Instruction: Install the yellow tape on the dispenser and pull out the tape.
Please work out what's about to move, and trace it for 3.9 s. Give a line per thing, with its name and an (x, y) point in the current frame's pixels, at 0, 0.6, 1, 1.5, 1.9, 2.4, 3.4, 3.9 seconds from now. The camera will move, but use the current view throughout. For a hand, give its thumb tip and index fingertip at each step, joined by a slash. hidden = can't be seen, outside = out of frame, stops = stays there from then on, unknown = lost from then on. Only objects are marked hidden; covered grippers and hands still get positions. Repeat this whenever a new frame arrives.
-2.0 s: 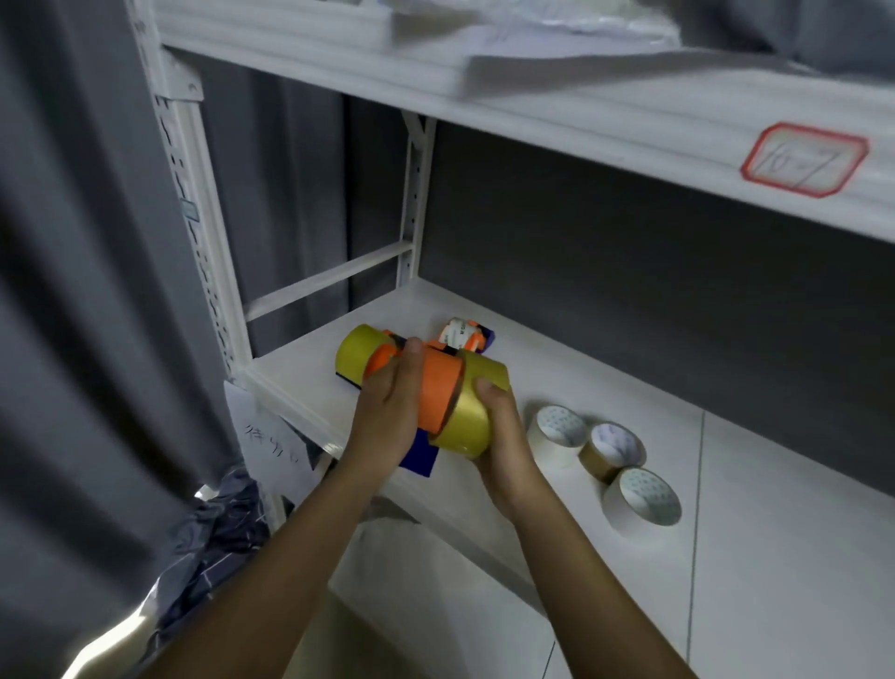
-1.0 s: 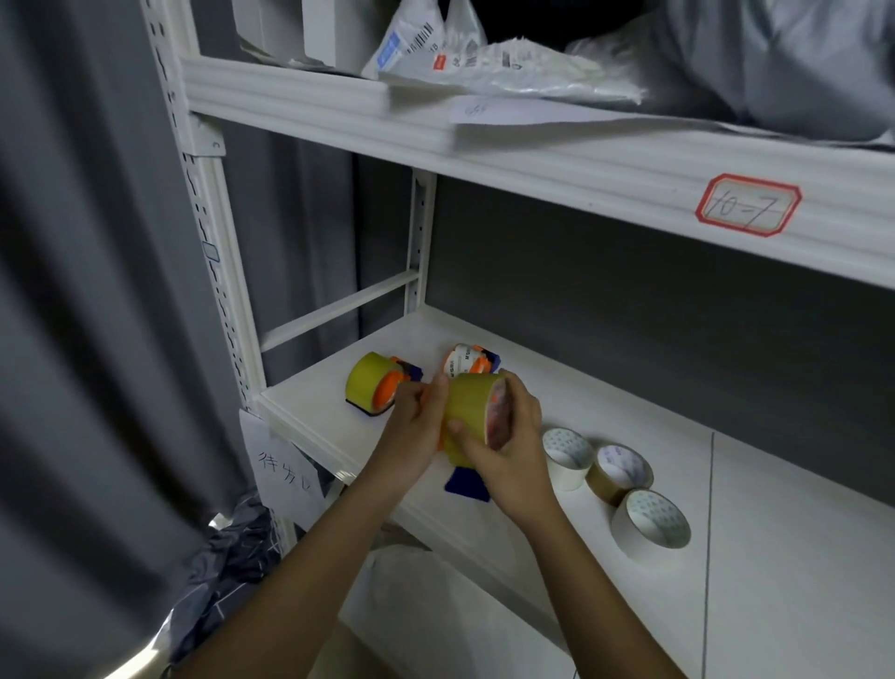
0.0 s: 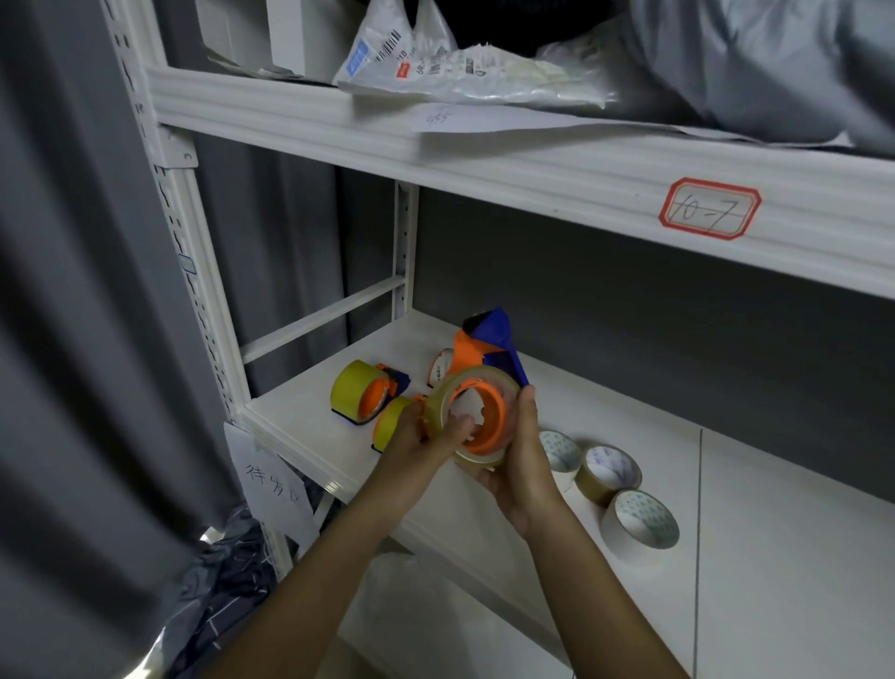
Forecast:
orange and blue tape dispenser: (482, 371) (475, 366) (472, 365) (459, 383) (462, 372) (461, 383) (433, 399) (422, 405)
yellow tape roll: (473, 416) (462, 420) (458, 420) (451, 441) (444, 435) (446, 442) (459, 453) (449, 452)
left hand: (480, 414)/(459, 393) (413, 367)/(443, 380) (405, 366)/(430, 376) (430, 430)/(446, 409) (427, 428)/(441, 405) (432, 446)/(450, 401) (463, 464)/(458, 403) (454, 465)/(453, 415)
right hand: (518, 384)/(472, 387) (508, 383)/(479, 381) (508, 383)/(479, 391) (481, 403)/(462, 390) (432, 482)/(456, 386) (453, 423)/(453, 395) (467, 439)/(460, 425) (457, 438)/(446, 425)

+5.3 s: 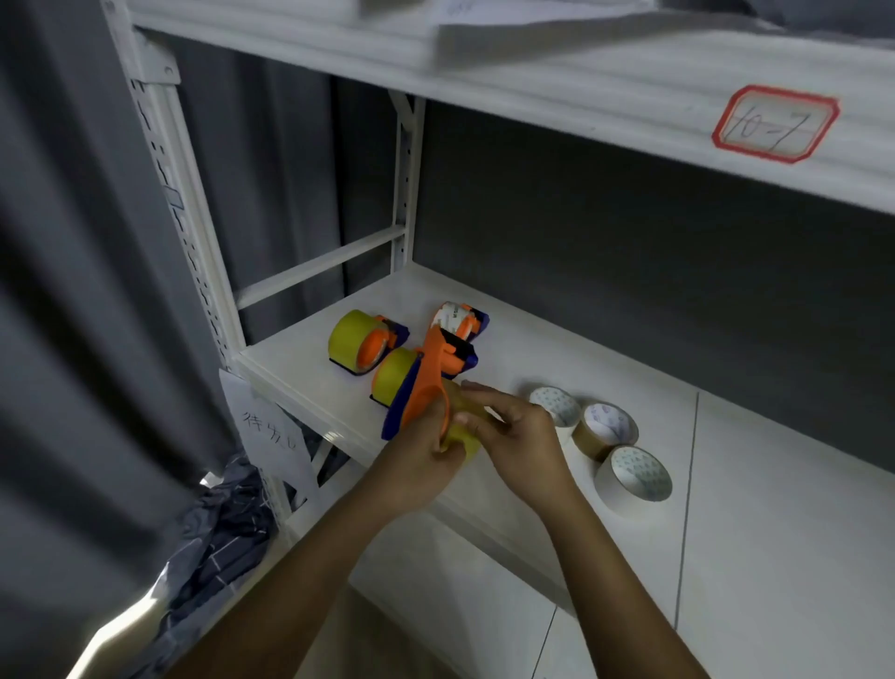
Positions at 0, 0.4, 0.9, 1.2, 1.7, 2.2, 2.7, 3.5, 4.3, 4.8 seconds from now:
orange and blue tape dispenser: (425, 384) (463, 415) (461, 422) (459, 421) (467, 430) (475, 484) (478, 476) (462, 455) (462, 452) (451, 454)
yellow tape roll: (461, 427) (464, 472) (457, 481) (453, 481) (464, 480) (459, 494) (455, 496) (433, 469) (436, 466) (424, 462)
left hand: (462, 437)/(465, 399) (473, 468)/(486, 437) (470, 479)/(474, 433) (465, 478)/(471, 433) (473, 487)/(476, 442) (473, 442)/(460, 470) (469, 442)/(463, 469) (444, 427)/(423, 458) (458, 432)/(463, 442) (456, 412)/(426, 441)
right hand: (458, 415)/(449, 391) (480, 443)/(464, 448) (471, 448)/(458, 446) (465, 453)/(456, 438) (488, 427)/(484, 432) (487, 444)/(476, 451) (471, 447)/(468, 450) (510, 422)/(503, 430) (473, 392)/(462, 397) (514, 404)/(513, 402)

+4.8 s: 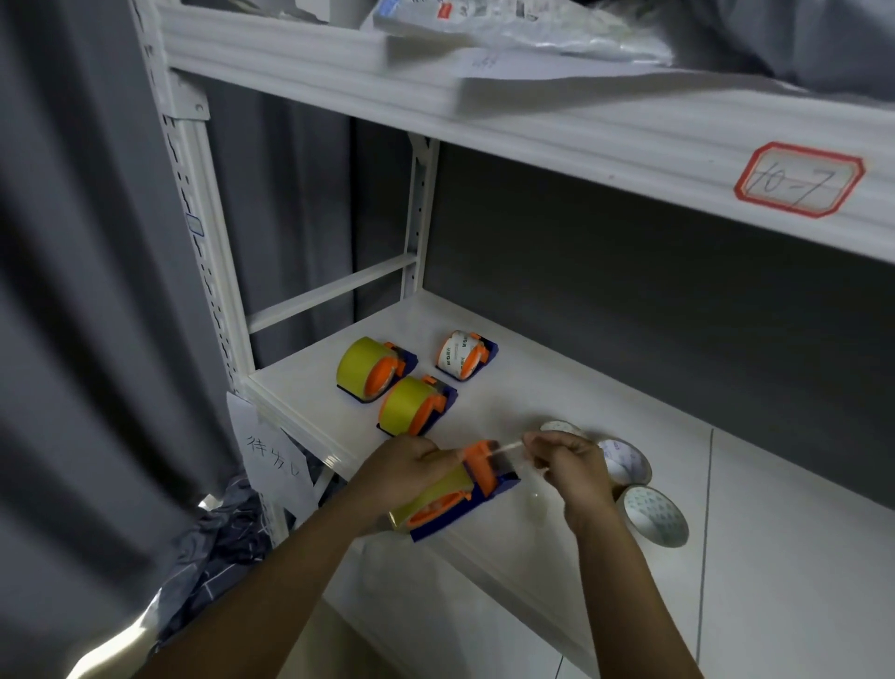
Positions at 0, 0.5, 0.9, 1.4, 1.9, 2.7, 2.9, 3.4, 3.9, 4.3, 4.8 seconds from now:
orange and blue tape dispenser: (459, 490) (453, 487) (452, 473) (455, 471) (444, 467) (450, 459) (451, 449) (433, 440) (403, 425) (414, 426) (421, 421)
yellow tape roll: (431, 498) (422, 489) (424, 479) (423, 478) (411, 473) (406, 477) (407, 468) (393, 458) (366, 442) (378, 442) (384, 437)
left hand: (464, 446)/(433, 475) (438, 455)/(408, 476) (434, 446)/(398, 477) (430, 452)/(410, 479) (415, 433)/(395, 463) (419, 431)/(401, 457) (413, 426)/(401, 451) (390, 407)/(392, 434) (360, 395)/(351, 433) (369, 398)/(354, 436) (373, 400)/(362, 435)
right hand: (524, 439)/(523, 437) (540, 455)/(536, 465) (535, 472)/(536, 475) (529, 428)/(528, 432) (528, 437)/(523, 446) (536, 414)/(523, 416) (533, 402)/(523, 407) (507, 395)/(503, 398) (520, 413)/(502, 407) (467, 397)/(453, 403) (479, 391)/(471, 388)

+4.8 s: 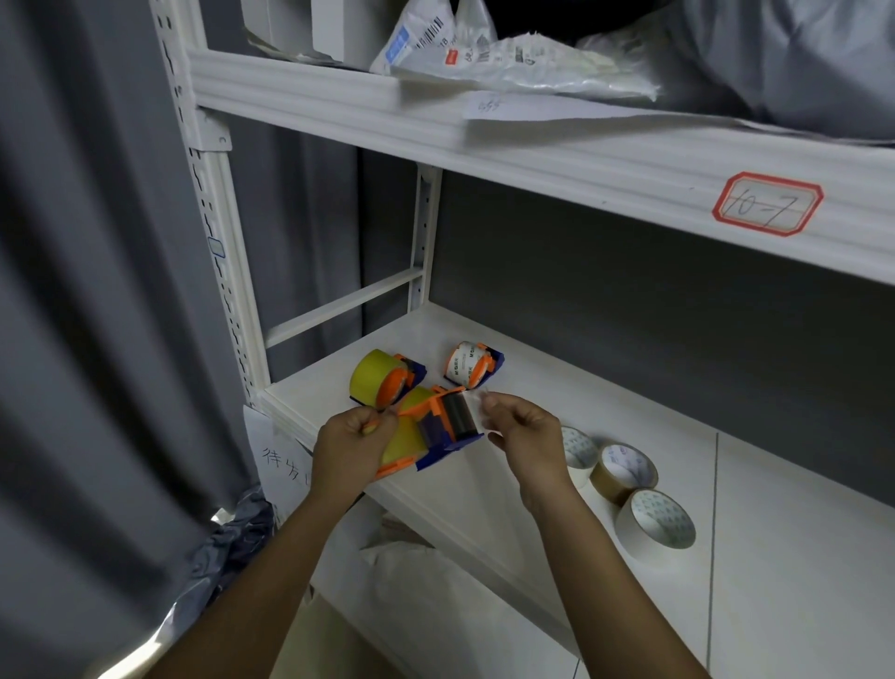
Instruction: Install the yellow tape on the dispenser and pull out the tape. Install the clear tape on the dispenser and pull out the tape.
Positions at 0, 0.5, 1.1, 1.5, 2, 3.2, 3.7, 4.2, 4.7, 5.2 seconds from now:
orange and blue tape dispenser: (434, 428) (433, 428) (433, 425) (430, 415) (434, 415) hidden (514, 404) stops
yellow tape roll: (399, 444) (398, 441) (399, 442) (397, 443) (407, 451) hidden (509, 400) stops
left hand: (388, 409)/(377, 443) (388, 406)/(372, 441) (387, 400)/(382, 435) (381, 392)/(386, 424) (390, 392)/(399, 414) (417, 436)/(430, 448) (459, 439)/(475, 444) (540, 443)/(546, 439) (848, 619)/(828, 595) outside

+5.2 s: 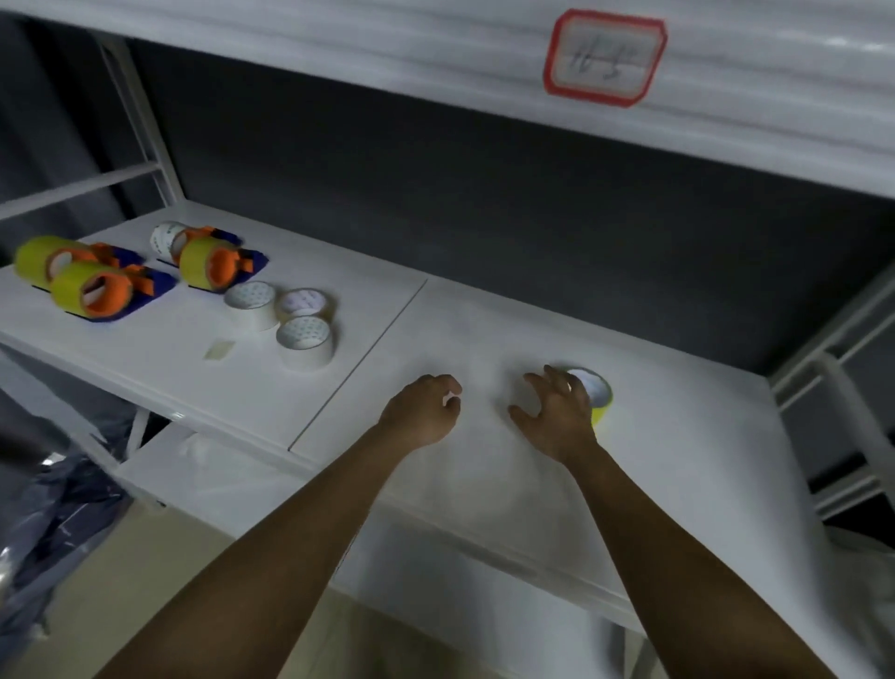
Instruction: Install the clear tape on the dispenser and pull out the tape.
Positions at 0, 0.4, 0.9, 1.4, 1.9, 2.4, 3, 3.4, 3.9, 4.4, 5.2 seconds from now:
orange and blue tape dispenser: (193, 241) (193, 241) (193, 241) (193, 241) (193, 241) (179, 251) (79, 177) (76, 179) (51, 223) (55, 267) (9, 282)
white printed tape core: (169, 242) (169, 242) (169, 242) (169, 242) (169, 242) (165, 238) (62, 148) (44, 141) (10, 181) (16, 225) outside
yellow tape roll: (586, 395) (586, 395) (427, 368) (139, 353) (171, 327) (181, 328) stops
left hand: (454, 396)/(459, 387) (490, 415)/(492, 407) (362, 415)/(372, 408) (32, 396)/(62, 391) (36, 324)/(64, 325) (18, 239)/(46, 253) (17, 129)/(44, 147) (0, 111)/(10, 113) outside outside outside
right hand: (513, 405)/(528, 373) (549, 401)/(591, 347) (407, 380)/(426, 330) (80, 352)/(135, 320) (122, 342)/(153, 290) (138, 248)/(168, 210) (43, 167)/(53, 113) (48, 136)/(55, 97) (20, 185)/(8, 159) (19, 236)/(19, 204) outside

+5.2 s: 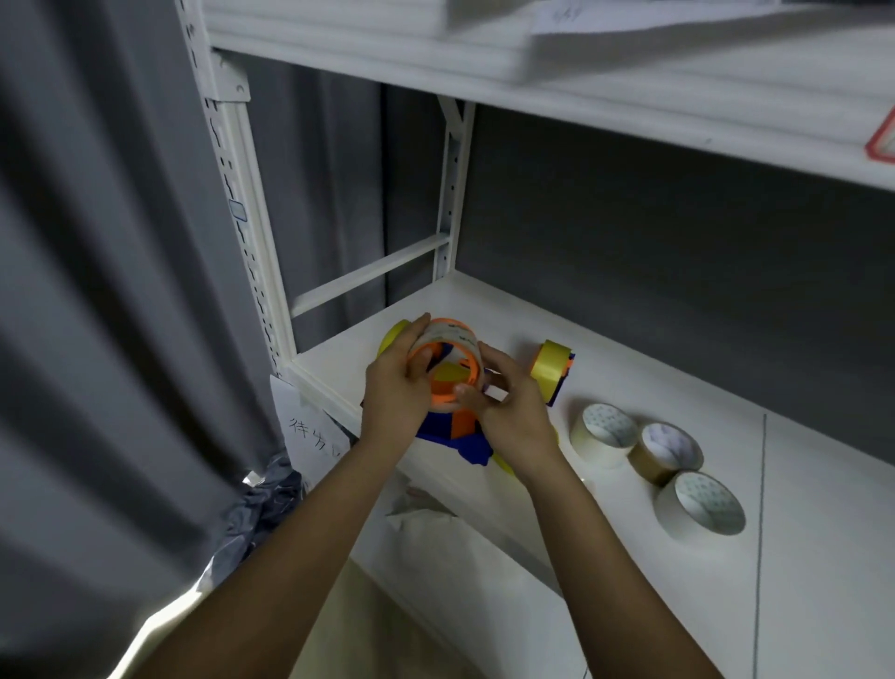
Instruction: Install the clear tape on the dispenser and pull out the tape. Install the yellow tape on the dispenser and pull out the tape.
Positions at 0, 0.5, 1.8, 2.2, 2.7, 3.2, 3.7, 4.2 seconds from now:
orange and blue tape dispenser: (450, 409) (514, 414) (598, 448) (566, 467) (488, 463) (488, 442) (495, 451) (492, 448)
white printed tape core: (446, 358) (547, 394) (664, 491) (675, 495) stops
yellow tape roll: (512, 456) (512, 456) (512, 456) (512, 456) (520, 440) (560, 404) (544, 444) (535, 446)
left hand: (423, 343)/(427, 309) (536, 354)/(536, 354) (572, 384)/(595, 396) (537, 406)/(569, 422) (472, 405)/(498, 408) (491, 405)/(496, 385) (497, 424)/(505, 405) (494, 417)/(496, 393)
right hand: (457, 384)/(465, 349) (574, 394)/(564, 354) (645, 522)/(655, 451) (646, 515)/(671, 453) (517, 456)/(529, 404) (552, 388)/(567, 369) (536, 427)/(550, 400) (525, 430)/(538, 407)

